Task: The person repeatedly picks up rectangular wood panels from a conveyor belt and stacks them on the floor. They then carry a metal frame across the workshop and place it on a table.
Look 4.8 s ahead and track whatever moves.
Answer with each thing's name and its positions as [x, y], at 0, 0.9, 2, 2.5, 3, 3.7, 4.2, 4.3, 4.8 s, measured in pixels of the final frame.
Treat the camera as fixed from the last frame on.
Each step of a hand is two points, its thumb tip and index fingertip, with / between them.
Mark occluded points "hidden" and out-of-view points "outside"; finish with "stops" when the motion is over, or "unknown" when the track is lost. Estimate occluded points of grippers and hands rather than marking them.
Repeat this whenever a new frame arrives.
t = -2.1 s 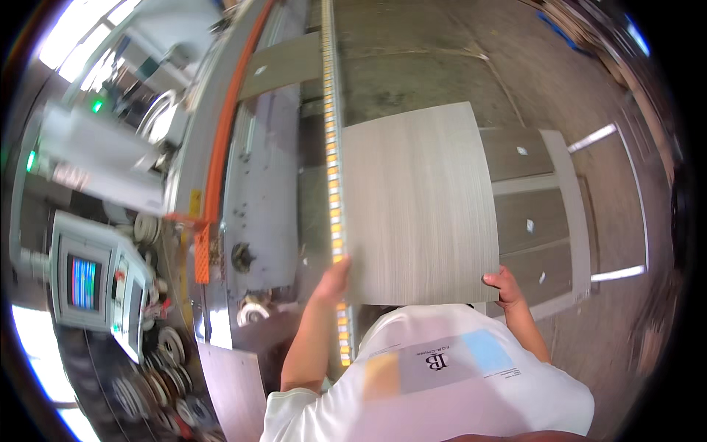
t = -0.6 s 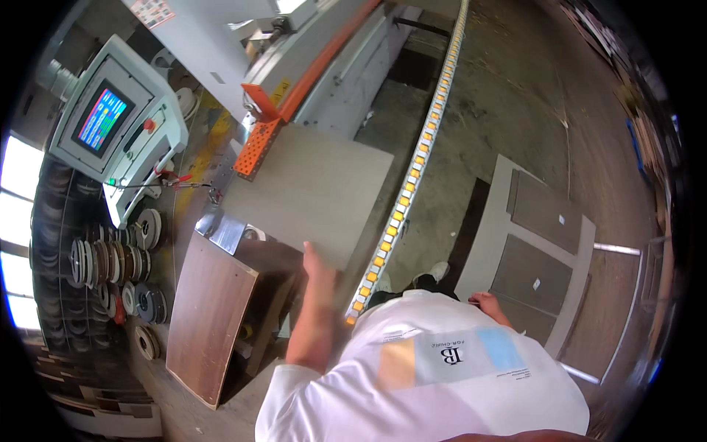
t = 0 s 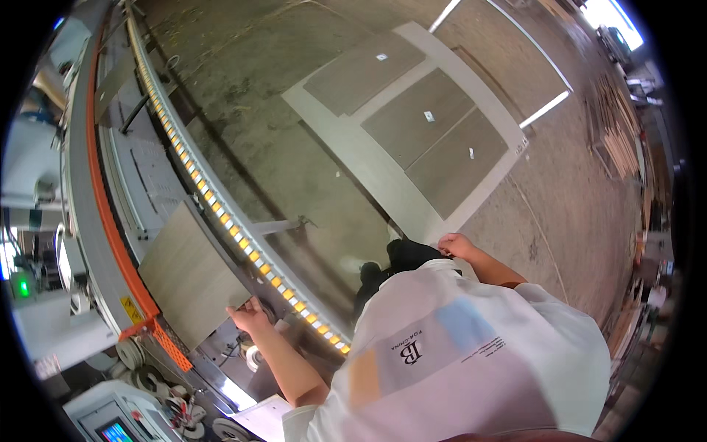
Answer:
light wood-grain panel: [193, 276] [124, 136] stops
gray-brown wood panel with sticker: [458, 164] [452, 169] [490, 178] [524, 176] [404, 160] [263, 314] [247, 333] [246, 331] [224, 300]
left hand: [228, 305]/[234, 295] [382, 313]/[376, 307] [391, 291]/[386, 289] [413, 249]/[412, 248] [376, 208]/[381, 194] [283, 347]/[275, 336] [285, 346]/[279, 357] [284, 346]/[278, 355] [253, 317]/[247, 329]
right hand: [440, 245]/[440, 247] [434, 220]/[438, 214] [481, 233]/[476, 231] [528, 234]/[526, 228] [509, 191]/[496, 186] [371, 268]/[366, 255] [346, 298]/[338, 291] [343, 299]/[335, 292] [313, 259]/[306, 248]

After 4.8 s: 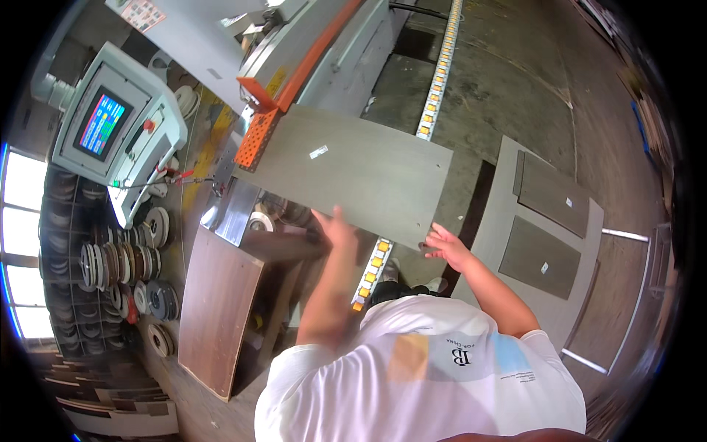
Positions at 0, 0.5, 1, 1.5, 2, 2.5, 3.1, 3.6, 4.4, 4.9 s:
gray-brown wood panel with sticker: [347, 175] [445, 15] stops
gray-brown wood panel with sticker: [540, 257] [540, 257] [540, 257] [540, 257] [537, 262] [532, 299] [526, 330] [507, 245] [366, 219] [334, 207]
left hand: [339, 208]/[317, 207] [365, 186]/[362, 180] [454, 249]/[451, 246] [492, 232]/[492, 226] [505, 231]/[506, 221] [502, 294]/[487, 297] [513, 281]/[511, 292] [492, 266]/[493, 266] [351, 274]/[345, 275] [327, 251]/[303, 249]
right hand: [430, 238]/[428, 226] [468, 307]/[470, 303] [461, 328]/[458, 329] [491, 277]/[485, 281] [499, 276]/[492, 282] [492, 323]/[485, 321] [539, 366]/[531, 359] [535, 331]/[528, 326] [458, 259]/[458, 258] [408, 265]/[413, 263]

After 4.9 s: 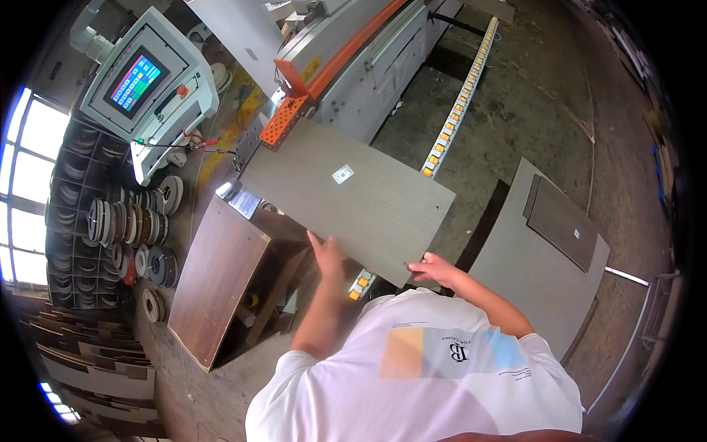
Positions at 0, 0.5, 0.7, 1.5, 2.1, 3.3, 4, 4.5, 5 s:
gray-brown wood panel with sticker: [348, 199] [361, 172] [378, 159] [487, 32] stops
gray-brown wood panel with sticker: [563, 222] [563, 222] [563, 222] [563, 222] [563, 222] [545, 224] [555, 280] [521, 262] [412, 207]
left hand: [335, 237]/[312, 232] [350, 209]/[329, 202] [358, 194]/[336, 187] [483, 222]/[479, 228] [493, 215]/[492, 213] [503, 199]/[499, 208] [523, 276]/[522, 289] [495, 252]/[499, 249] [384, 242]/[388, 229]
right hand: [411, 264]/[415, 263] [431, 230]/[431, 232] [447, 235]/[445, 231] [462, 353]/[458, 351] [451, 349]/[445, 347] [464, 338]/[460, 340] [542, 312]/[538, 308] [527, 353]/[528, 342] [480, 301]/[484, 291]

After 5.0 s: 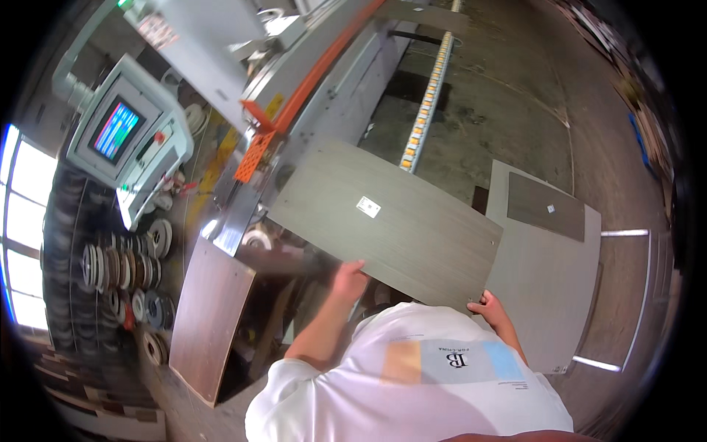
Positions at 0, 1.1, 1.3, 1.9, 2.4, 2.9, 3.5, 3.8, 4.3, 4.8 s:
gray-brown wood panel with sticker: [387, 224] [323, 211] [332, 198] [358, 158] [451, 66] stops
gray-brown wood panel with sticker: [546, 207] [546, 207] [546, 207] [546, 207] [546, 207] [546, 207] [538, 223] [527, 237] [553, 271] [529, 287]
left hand: [362, 263]/[365, 249] [328, 256]/[307, 253] [334, 239]/[312, 235] [357, 196]/[344, 191] [477, 212]/[474, 211] [510, 191]/[507, 187] [493, 218]/[489, 203] [483, 238]/[471, 239] [517, 293]/[511, 307] [492, 265]/[494, 266]
right hand: [470, 305]/[473, 294] [402, 268]/[401, 266] [414, 252]/[412, 245] [490, 335]/[490, 332] [479, 341]/[475, 341] [458, 352]/[451, 352] [457, 351]/[451, 350] [471, 345]/[467, 347] [539, 307]/[530, 303] [539, 363]/[540, 354]

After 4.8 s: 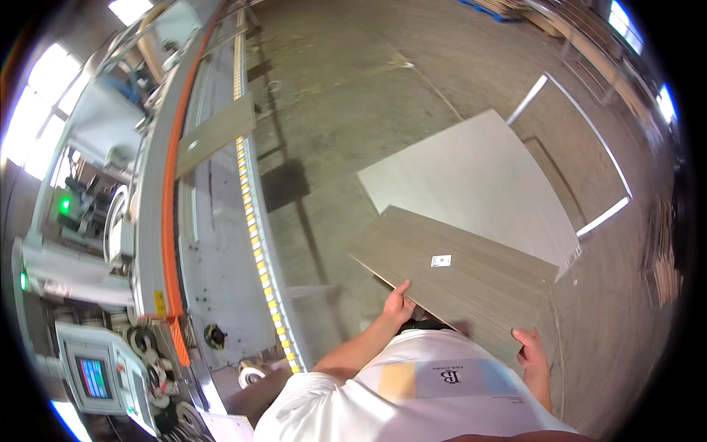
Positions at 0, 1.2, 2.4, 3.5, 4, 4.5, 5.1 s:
gray-brown wood panel with sticker: [453, 274] [259, 350] [244, 283] [244, 283] hidden hidden hidden
left hand: [407, 281]/[412, 276] [270, 372]/[263, 374] [261, 322]/[255, 317] [429, 371]/[426, 368] [490, 350]/[491, 350] [571, 298]/[572, 298] [615, 229]/[611, 226]
right hand: [516, 331]/[516, 315] [358, 354]/[365, 338] [383, 329]/[384, 319] [477, 424]/[472, 422] [504, 422]/[498, 422] [569, 380]/[566, 379] [619, 317]/[617, 317]

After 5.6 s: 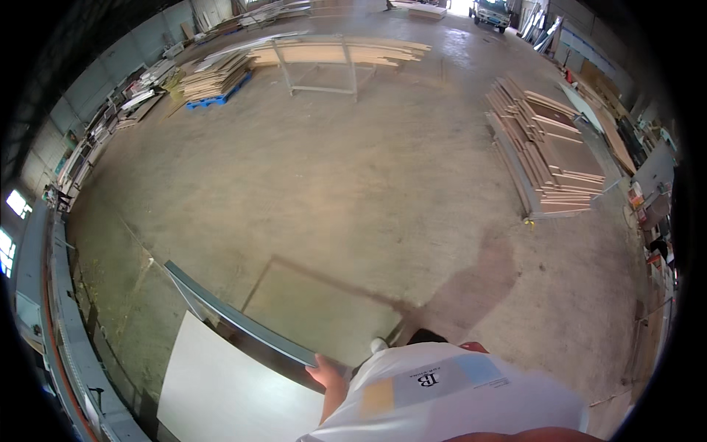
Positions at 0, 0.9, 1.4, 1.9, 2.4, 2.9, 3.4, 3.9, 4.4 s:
metal-handled cart with pale board deck: [232, 398] [198, 296] [173, 259] [157, 233] [144, 219] [130, 204] [126, 191] [120, 178] [114, 162]
left hand: [317, 354]/[314, 357] [259, 272]/[254, 278] [225, 234]/[222, 243] [190, 210]/[188, 222] [174, 200]/[173, 207] [160, 187]/[159, 192] [149, 177]/[149, 186] [140, 166]/[140, 172] [128, 158]/[129, 158]
right hand: [458, 344]/[455, 347] [351, 163]/[352, 164] [329, 162]/[331, 164] [270, 140]/[273, 143] [223, 121]/[225, 123] [214, 132]/[216, 134] [184, 124]/[186, 125] [179, 118]/[180, 119] [173, 122]/[173, 124]

